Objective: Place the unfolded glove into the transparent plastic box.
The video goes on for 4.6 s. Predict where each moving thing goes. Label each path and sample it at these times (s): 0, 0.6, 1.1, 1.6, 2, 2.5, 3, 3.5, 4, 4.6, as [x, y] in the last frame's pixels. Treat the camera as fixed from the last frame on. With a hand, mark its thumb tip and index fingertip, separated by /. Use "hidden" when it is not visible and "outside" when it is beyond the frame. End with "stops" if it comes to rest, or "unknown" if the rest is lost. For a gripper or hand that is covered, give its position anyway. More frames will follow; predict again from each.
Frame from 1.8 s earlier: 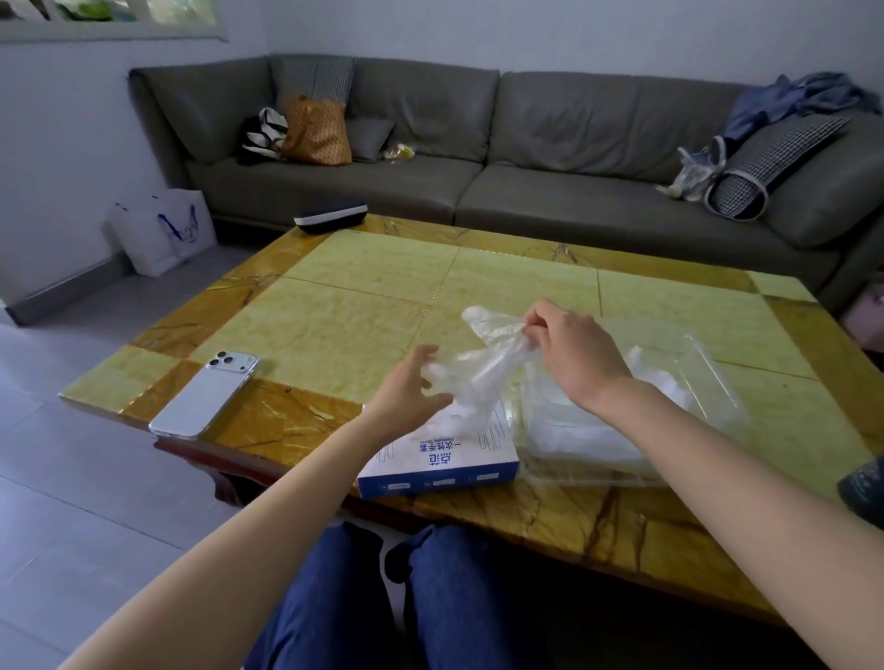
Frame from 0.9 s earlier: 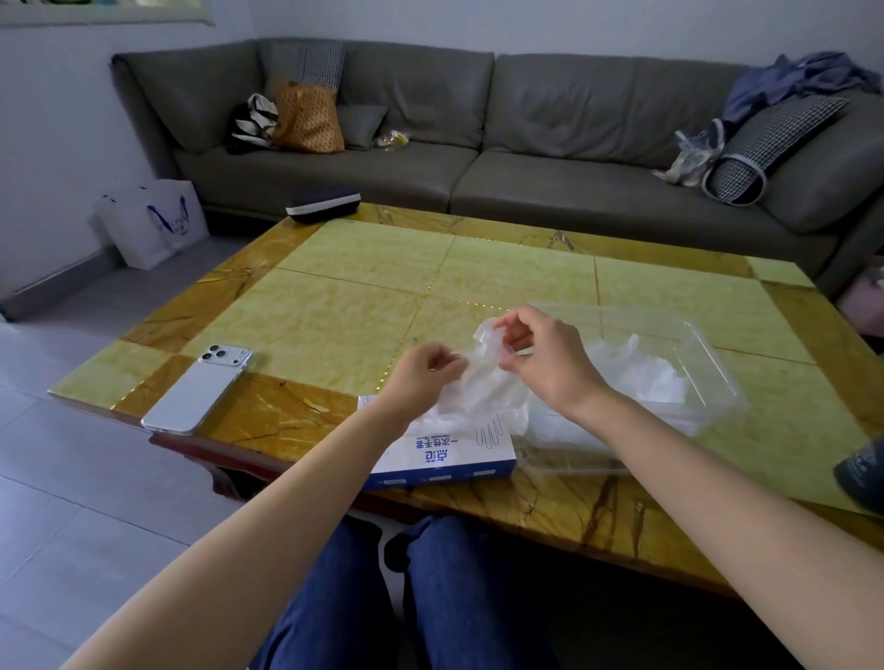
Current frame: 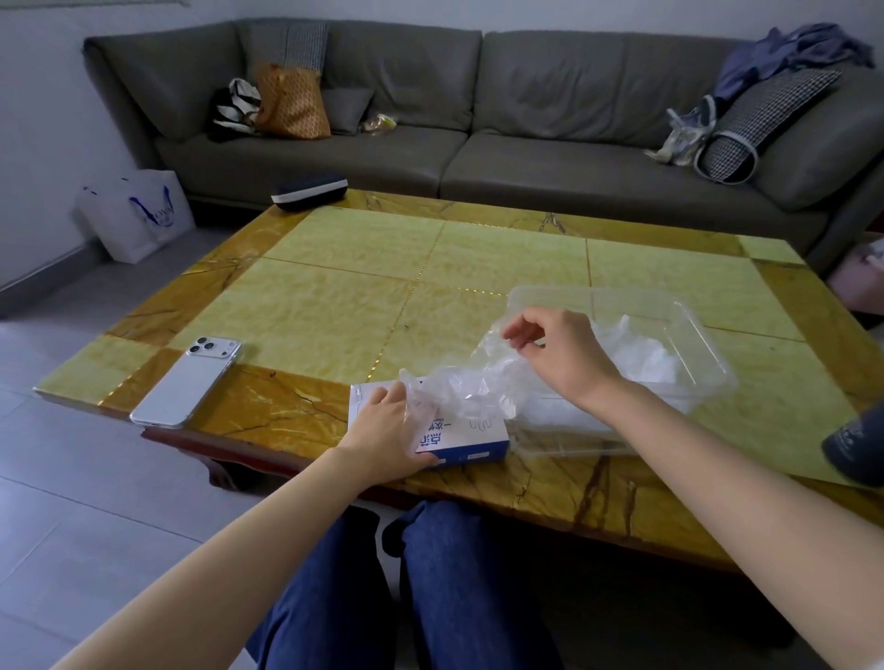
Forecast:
clear disposable plastic glove: [497, 370] [504, 306] [492, 339] [520, 338] [584, 228] [580, 339] [592, 359] [598, 358] hidden hidden
clear disposable plastic glove: [445, 395] [422, 354] [422, 354] [422, 354] [422, 354] [422, 354] [422, 354] [422, 354] [422, 354] [431, 345]
left hand: [442, 447]/[440, 395] [358, 387]/[371, 365] [486, 313]/[482, 303] [478, 297]/[461, 296] [522, 221]/[530, 213] [541, 330]/[549, 336] [550, 379]/[549, 388] [575, 359]/[570, 357] [421, 339]/[425, 288] [431, 302]/[418, 271]
right hand: [528, 341]/[505, 337] [561, 269]/[526, 265] [514, 295]/[479, 286] [557, 321]/[551, 315] [671, 201]/[632, 204] [633, 368]/[591, 359] [609, 397]/[603, 406] [599, 359]/[597, 367] [447, 346]/[444, 307] [453, 311]/[449, 329]

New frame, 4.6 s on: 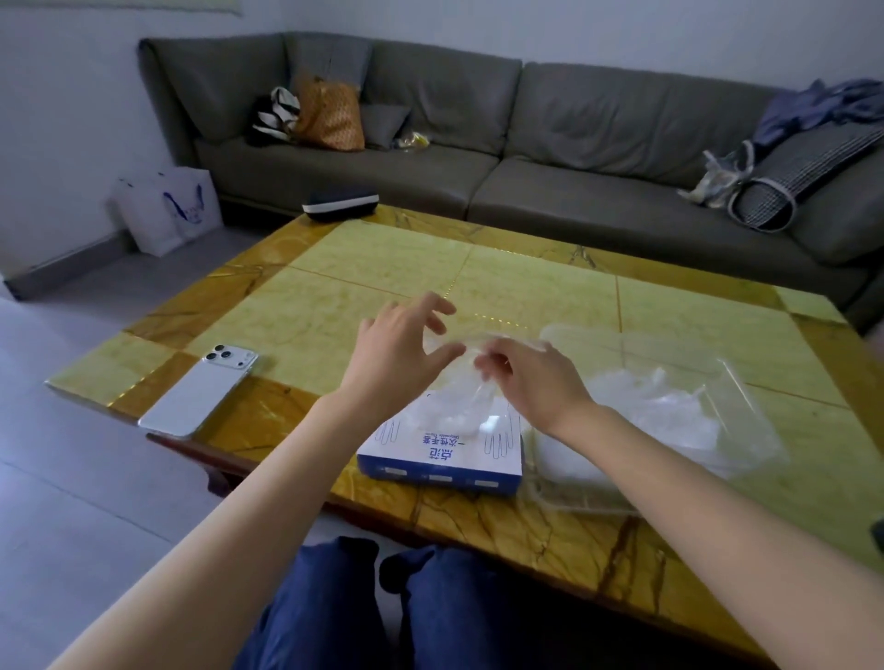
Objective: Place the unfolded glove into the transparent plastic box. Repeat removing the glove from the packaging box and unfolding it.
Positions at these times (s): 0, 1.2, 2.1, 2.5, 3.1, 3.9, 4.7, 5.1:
clear disposable plastic glove: [463, 387] [566, 450] [572, 393] [633, 305] [634, 368] [620, 415] [616, 410] hidden
left hand: [466, 341]/[454, 306] [536, 375]/[530, 335] [560, 307]/[556, 307] [611, 224]/[589, 244] [595, 363]/[606, 367] [580, 414]/[585, 420] [594, 395]/[603, 387] [459, 367]/[480, 351]
right hand: [487, 350]/[479, 367] [562, 367]/[550, 393] [581, 350]/[587, 342] [693, 226]/[682, 227] [661, 390]/[622, 394] [639, 440]/[611, 403] [634, 418]/[631, 404] [500, 387]/[478, 356]

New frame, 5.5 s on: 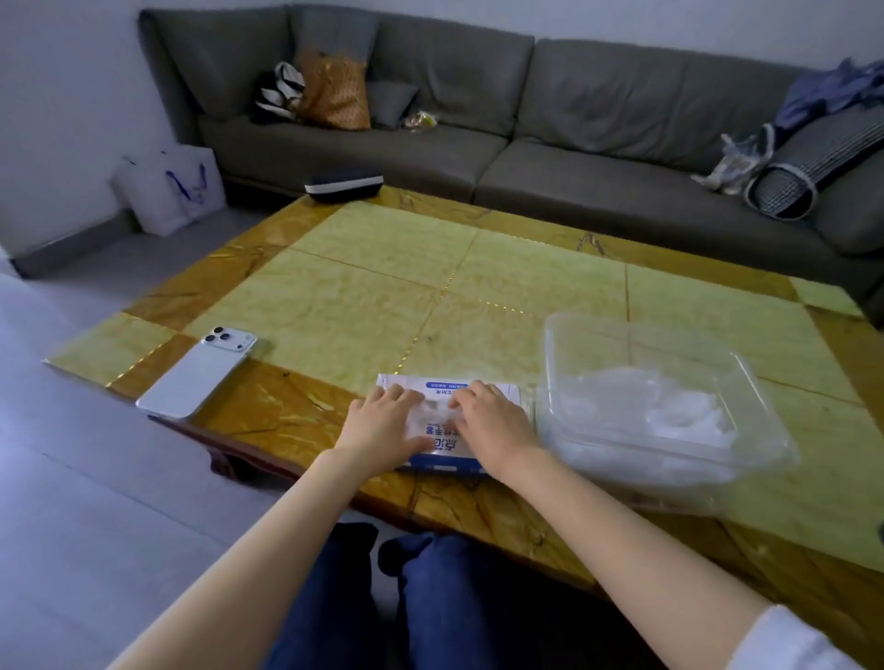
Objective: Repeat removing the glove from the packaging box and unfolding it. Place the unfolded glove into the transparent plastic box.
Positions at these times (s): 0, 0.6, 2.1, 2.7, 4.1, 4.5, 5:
clear disposable plastic glove: [437, 412] [458, 399] [505, 347] [557, 342] [678, 343] [634, 395] [621, 419]
left hand: [437, 433]/[425, 386] [436, 431]/[422, 384] [427, 414]/[426, 376] [532, 357]/[535, 337] [616, 353]/[625, 356] [567, 391]/[570, 396] [586, 419]/[599, 412]
right hand: [457, 409]/[448, 394] [492, 359]/[491, 370] [533, 280]/[541, 295] [580, 326]/[585, 311] [721, 366]/[700, 369] [670, 435]/[666, 443] [635, 420]/[619, 403]

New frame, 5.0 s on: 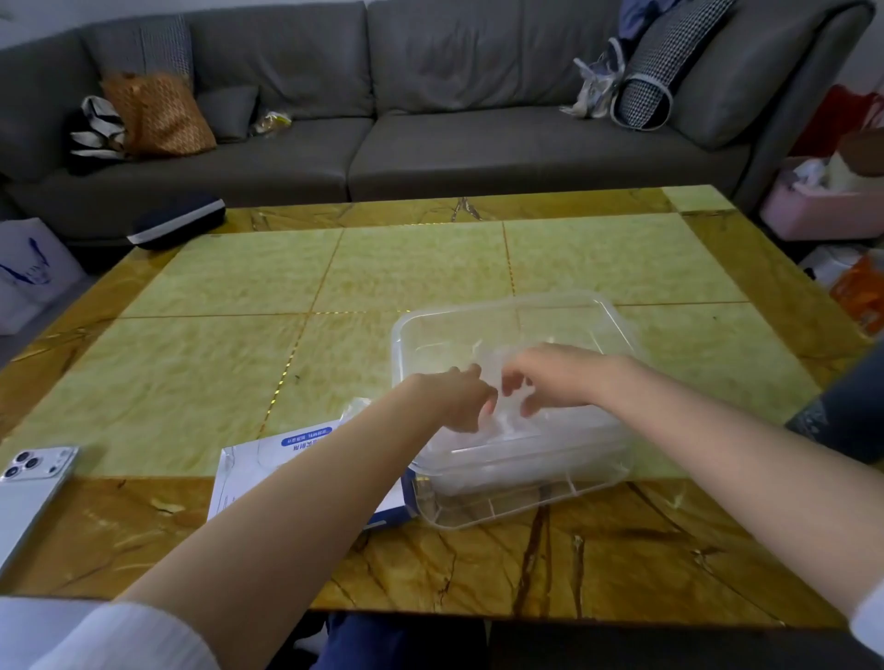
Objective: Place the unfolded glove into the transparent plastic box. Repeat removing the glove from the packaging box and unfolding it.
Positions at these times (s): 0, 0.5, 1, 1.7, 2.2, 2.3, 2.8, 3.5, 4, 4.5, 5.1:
clear disposable plastic glove: [508, 407] [509, 406] [473, 425] hidden hidden hidden hidden hidden hidden hidden hidden
clear disposable plastic glove: hidden hidden hidden [315, 472] [320, 406] [318, 366] [373, 332] [351, 405] [340, 394] [396, 441] [437, 372]
left hand: [474, 419]/[491, 403] [457, 439]/[487, 400] [414, 364]/[433, 327] [318, 519]/[295, 456] [309, 504]/[296, 456] [310, 505]/[295, 457] [385, 441]/[330, 340] [357, 365]/[365, 369] [309, 362]/[317, 372] [364, 397]/[350, 324] [390, 284]/[383, 290]
right hand: [521, 405]/[504, 389] [548, 423]/[534, 392] [462, 377]/[455, 374] [349, 459]/[335, 446] [342, 341]/[337, 348] [336, 288]/[330, 297] [388, 286]/[393, 252] [398, 410]/[391, 330] [392, 348]/[382, 379] [398, 364]/[398, 389] [466, 345]/[482, 345]

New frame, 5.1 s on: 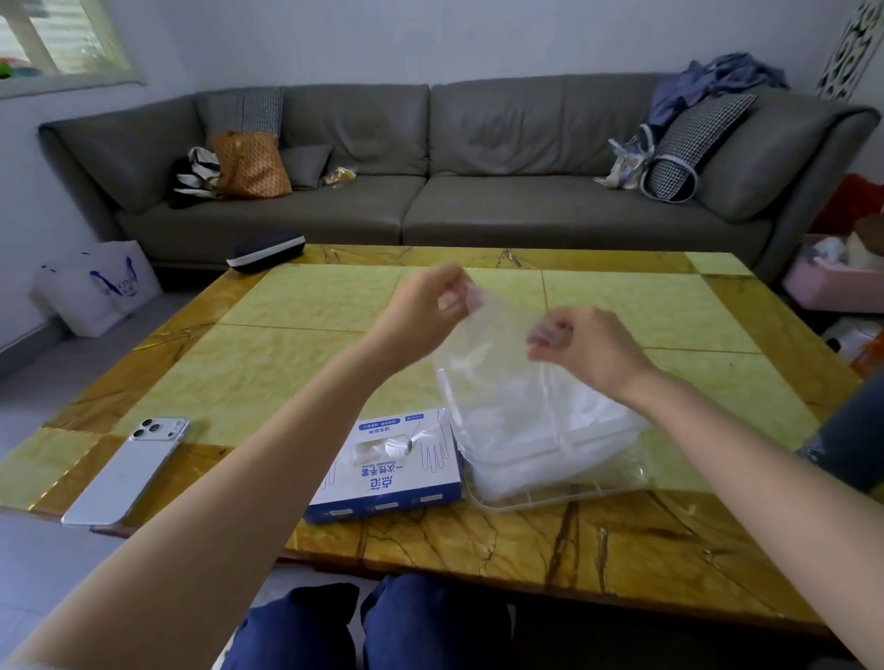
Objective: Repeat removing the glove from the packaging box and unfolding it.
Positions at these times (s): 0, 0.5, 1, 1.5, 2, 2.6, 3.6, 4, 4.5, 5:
clear disposable plastic glove: [504, 366] [536, 381] [529, 417] [536, 379] [535, 314] [540, 406] [535, 427] [556, 410] hidden hidden
left hand: [479, 299]/[473, 302] [493, 385]/[510, 387] [480, 431]/[492, 439] [488, 328]/[490, 333] [484, 287]/[490, 291] [490, 441]/[496, 440] [491, 461]/[499, 435] [424, 378]/[437, 345] [353, 474]/[350, 431] [354, 474]/[347, 430]
right hand: [525, 350]/[538, 351] [592, 365]/[560, 371] [576, 436]/[537, 435] [568, 335]/[539, 364] [587, 324]/[586, 320] [603, 420]/[561, 415] [576, 441]/[560, 407] [496, 389]/[472, 365] [368, 451]/[373, 439] [373, 430]/[379, 445]

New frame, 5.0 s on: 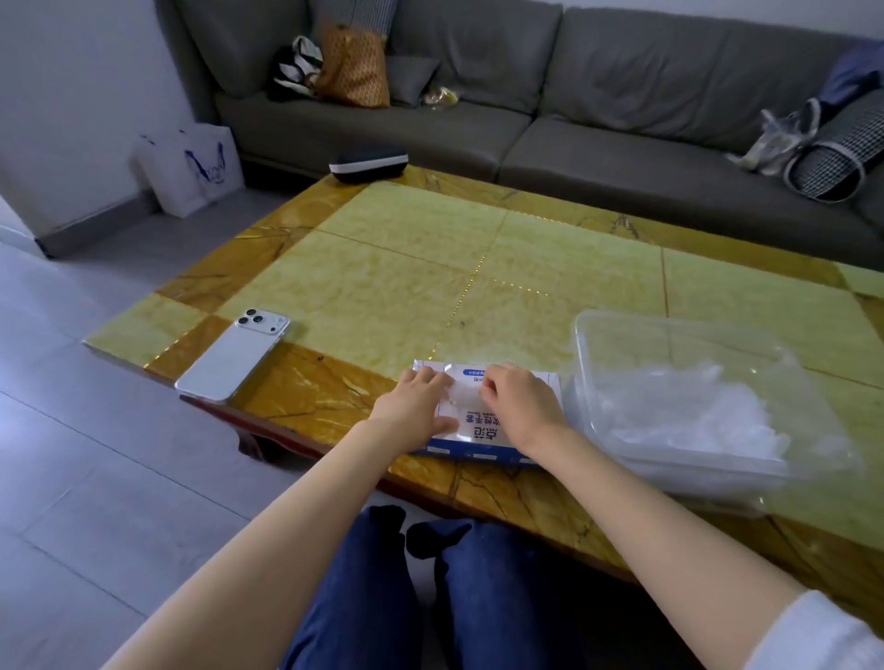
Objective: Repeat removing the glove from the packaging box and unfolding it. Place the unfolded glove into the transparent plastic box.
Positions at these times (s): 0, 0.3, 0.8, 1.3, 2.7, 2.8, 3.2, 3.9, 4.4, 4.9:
clear disposable plastic glove: [467, 394] [470, 394] [467, 395] [467, 394] [564, 323] [575, 320] [548, 366] [587, 367] [735, 290] [678, 392]
left hand: [458, 416]/[453, 369] [457, 419]/[453, 373] [457, 418]/[453, 372] [456, 419]/[452, 374] [538, 369]/[529, 336] [611, 396]/[582, 320] [594, 326]/[605, 337] [596, 287]/[594, 288] [662, 272]/[692, 272] [610, 386]/[612, 398]
right hand: [486, 377]/[489, 394] [487, 375]/[491, 390] [476, 375]/[484, 388] [467, 372]/[465, 358] [628, 273]/[629, 273] [620, 283]/[620, 276] [611, 324]/[622, 248] [631, 356]/[655, 376] [842, 318]/[828, 316] [750, 417]/[707, 429]

